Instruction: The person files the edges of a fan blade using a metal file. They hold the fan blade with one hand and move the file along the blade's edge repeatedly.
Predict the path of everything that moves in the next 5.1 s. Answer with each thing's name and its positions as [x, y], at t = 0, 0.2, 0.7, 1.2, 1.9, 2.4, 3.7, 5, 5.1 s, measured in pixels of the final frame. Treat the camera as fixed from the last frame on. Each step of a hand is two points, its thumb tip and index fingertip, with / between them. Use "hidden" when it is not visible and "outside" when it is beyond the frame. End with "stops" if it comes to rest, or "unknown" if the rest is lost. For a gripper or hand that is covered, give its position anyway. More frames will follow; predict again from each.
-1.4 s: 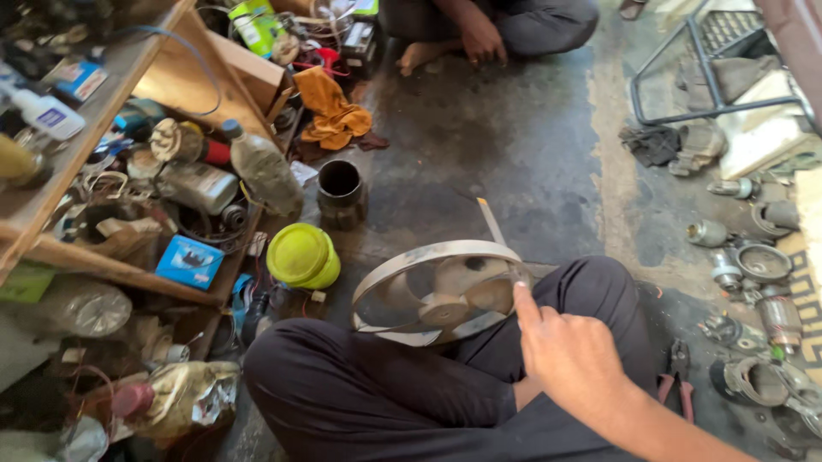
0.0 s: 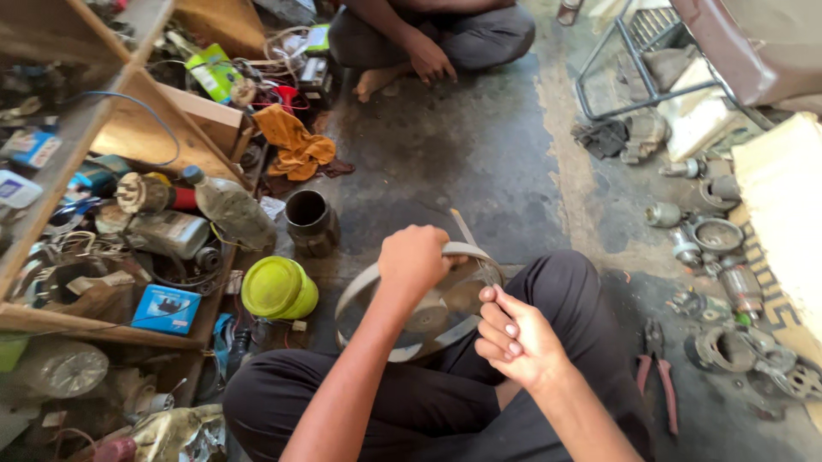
grey fan blade with outer ring: [424, 308] [424, 304] [418, 309] [425, 313] [416, 318] [409, 306] [415, 326] stops
flat metal file: [488, 276] [498, 300] [483, 293] [489, 290] [471, 265] [462, 273] [471, 277] [485, 301] [484, 295]
left hand: [465, 262]/[439, 256] [463, 252]/[440, 247] [456, 263]/[436, 258] [463, 271]/[441, 264] [460, 277]/[441, 267] [427, 250]/[422, 246] [457, 286]/[433, 276] [452, 274]/[427, 267] [456, 279]/[429, 271]
right hand: [497, 288]/[489, 298] [510, 316]/[505, 328] [498, 309]/[491, 322] [499, 308]/[491, 321] [481, 276]/[472, 286] [473, 291]/[463, 295] [483, 292]/[471, 304] [499, 320]/[487, 331] [495, 312]/[484, 323]

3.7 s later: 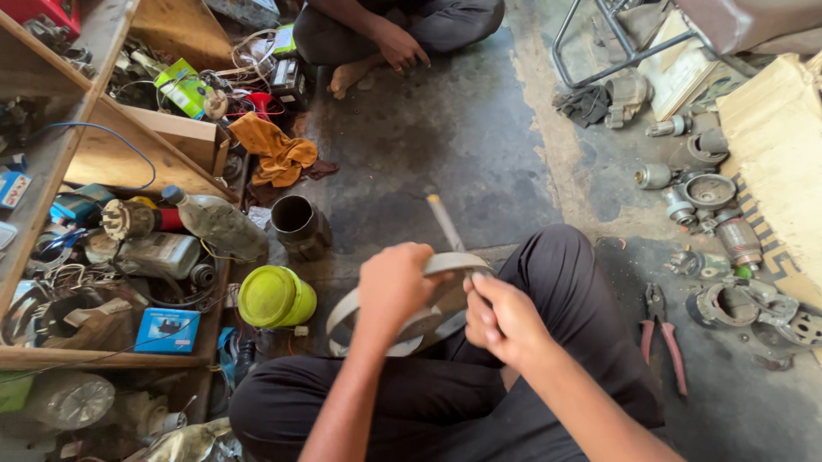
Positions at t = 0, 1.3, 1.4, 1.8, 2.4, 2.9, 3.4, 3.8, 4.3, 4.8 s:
flat metal file: [465, 263] [480, 285] [479, 280] [467, 291] [469, 283] [472, 271] [478, 288] [478, 290] [483, 286] [475, 277]
left hand: [451, 273]/[426, 266] [444, 262]/[420, 258] [449, 267]/[421, 262] [435, 270]/[423, 249] [453, 265]/[433, 250] [455, 262]/[434, 257] [448, 259]/[431, 244] [449, 263]/[434, 248] [458, 268]/[440, 254] [459, 282]/[440, 262]
right hand: [478, 276]/[468, 290] [497, 302]/[486, 314] [492, 295]/[481, 307] [486, 305]/[477, 323] [475, 288]/[466, 299] [479, 276]/[470, 289] [488, 294]/[480, 308] [489, 292]/[479, 306] [493, 293]/[485, 308] [481, 282]/[471, 297]

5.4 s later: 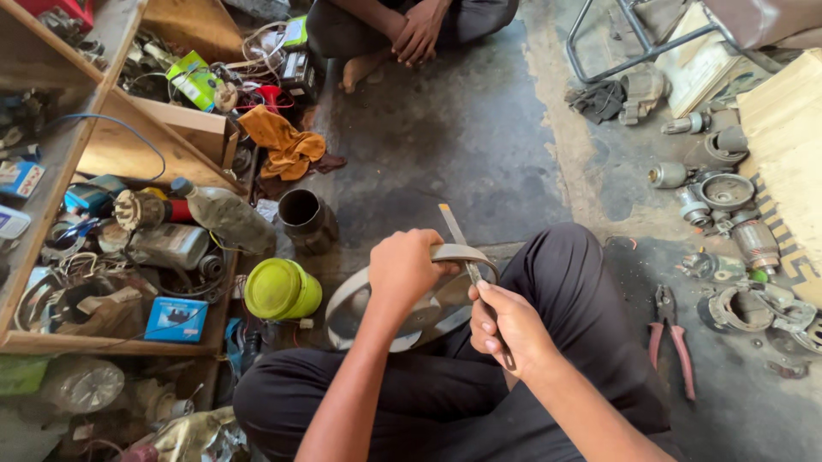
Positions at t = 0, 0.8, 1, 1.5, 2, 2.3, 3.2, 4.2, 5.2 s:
flat metal file: [475, 276] [475, 294] [476, 268] [476, 284] [471, 282] [476, 264] [474, 292] [475, 251] [486, 249]
left hand: [459, 269]/[440, 249] [446, 261]/[429, 246] [465, 278]/[448, 254] [455, 272]/[436, 251] [443, 260]/[425, 240] [460, 267]/[444, 249] [440, 260]/[423, 238] [458, 252]/[434, 236] [462, 245]/[434, 229]
right hand: [487, 282]/[476, 296] [486, 298]/[476, 315] [485, 276]/[474, 288] [486, 293]/[475, 308] [482, 292]/[471, 307] [485, 273]/[474, 285] [487, 301]/[472, 309] [509, 284]/[499, 260] [518, 272]/[510, 255]

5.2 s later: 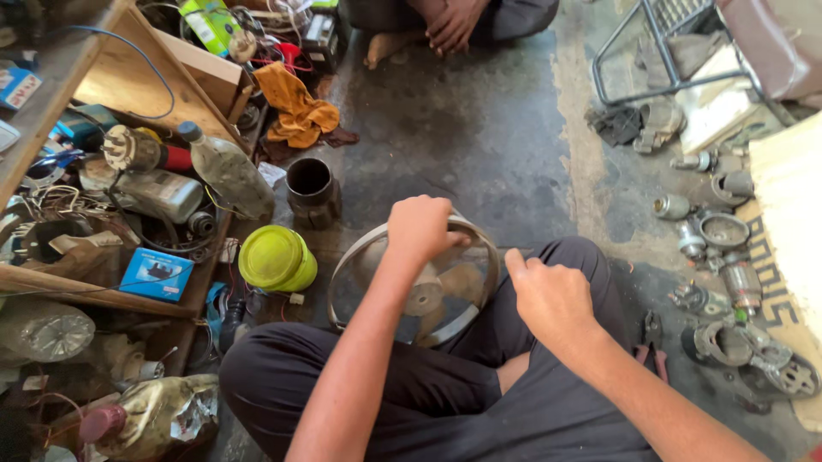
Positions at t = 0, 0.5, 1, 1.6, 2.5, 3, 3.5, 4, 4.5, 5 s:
flat metal file: [496, 250] [496, 252] [493, 247] [490, 254] [499, 254] [494, 249] [496, 250] [518, 258] [484, 250] [491, 255]
left hand: [468, 243]/[442, 222] [458, 242]/[435, 219] [466, 245]/[440, 223] [455, 248]/[436, 226] [453, 239]/[438, 222] [459, 237]/[440, 219] [461, 240]/[441, 221] [449, 239]/[427, 224] [457, 245]/[436, 227] [462, 244]/[441, 225]
right hand: [525, 277]/[520, 260] [526, 270]/[519, 258] [520, 272]/[515, 259] [520, 284]/[515, 270] [522, 270]/[520, 263] [517, 275]/[517, 267] [521, 275]/[519, 262] [552, 281]/[550, 273] [505, 276]/[506, 270] [519, 290]/[517, 279]

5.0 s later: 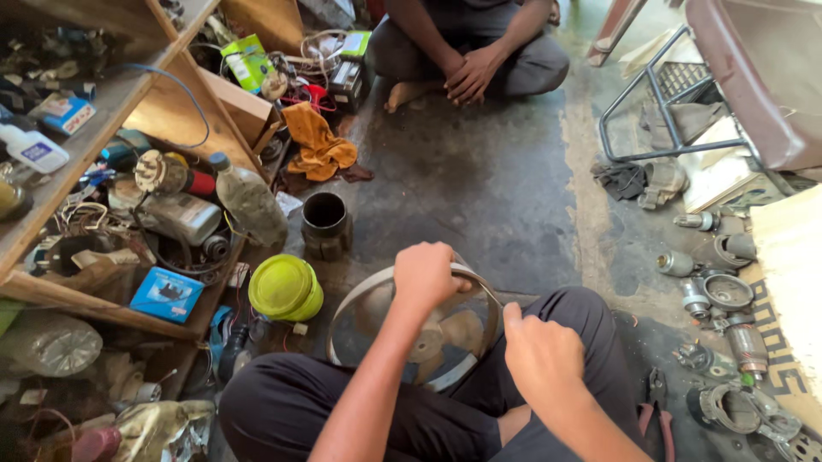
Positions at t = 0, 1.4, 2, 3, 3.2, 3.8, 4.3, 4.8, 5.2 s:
flat metal file: [496, 299] [492, 307] [478, 298] [490, 303] [491, 312] [499, 331] [509, 327] [490, 320] [486, 323]
left hand: [468, 285]/[448, 265] [465, 281]/[447, 267] [464, 285]/[445, 268] [476, 295]/[454, 279] [471, 292]/[452, 273] [476, 292]/[460, 276] [482, 295]/[468, 279] [472, 305]/[458, 279] [459, 300]/[445, 278]
right hand: [522, 337]/[521, 325] [527, 366]/[506, 321] [503, 344]/[485, 305] [507, 353]/[493, 312] [514, 368]/[496, 325] [527, 395]/[507, 348] [533, 386]/[514, 342] [501, 372]/[490, 330] [504, 382]/[490, 336]

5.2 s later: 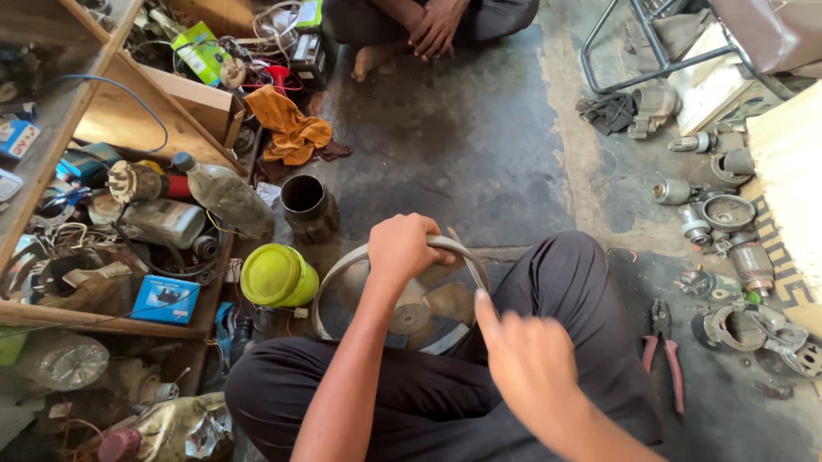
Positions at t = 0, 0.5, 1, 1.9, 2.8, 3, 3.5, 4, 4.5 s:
flat metal file: [478, 281] [473, 271] [482, 275] [491, 291] [472, 295] [472, 283] [464, 271] [474, 270] [471, 271]
left hand: [451, 262]/[435, 242] [455, 266]/[435, 245] [464, 266]/[442, 250] [467, 274]/[452, 252] [458, 283]/[440, 253] [450, 266]/[428, 243] [437, 247]/[420, 237] [448, 242]/[429, 235] [443, 241]/[426, 234]
right hand: [502, 335]/[483, 293] [501, 319]/[481, 281] [510, 316]/[488, 282] [523, 352]/[500, 303] [498, 358]/[472, 306] [503, 348]/[477, 299] [499, 329]/[471, 284] [509, 320]/[480, 275] [512, 329]/[484, 285]

